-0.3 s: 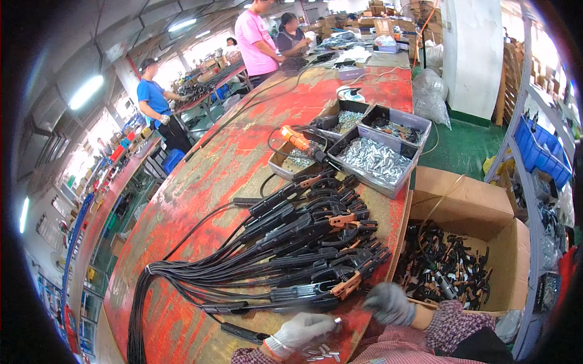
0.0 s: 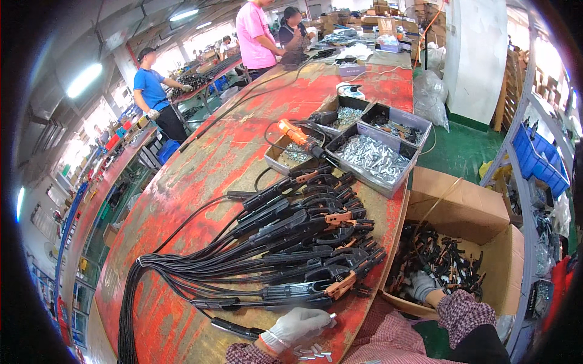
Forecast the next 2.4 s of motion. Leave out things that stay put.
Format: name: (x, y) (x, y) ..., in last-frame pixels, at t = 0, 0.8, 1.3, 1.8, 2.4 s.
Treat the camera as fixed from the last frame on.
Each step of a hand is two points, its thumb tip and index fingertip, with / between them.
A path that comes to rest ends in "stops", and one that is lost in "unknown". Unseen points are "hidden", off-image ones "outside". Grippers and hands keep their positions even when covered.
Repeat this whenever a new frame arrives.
right hand: (408, 285)/(411, 278) (415, 300)/(417, 294) (421, 297)/(425, 289) (420, 291)/(428, 283) (449, 249)/(440, 255)

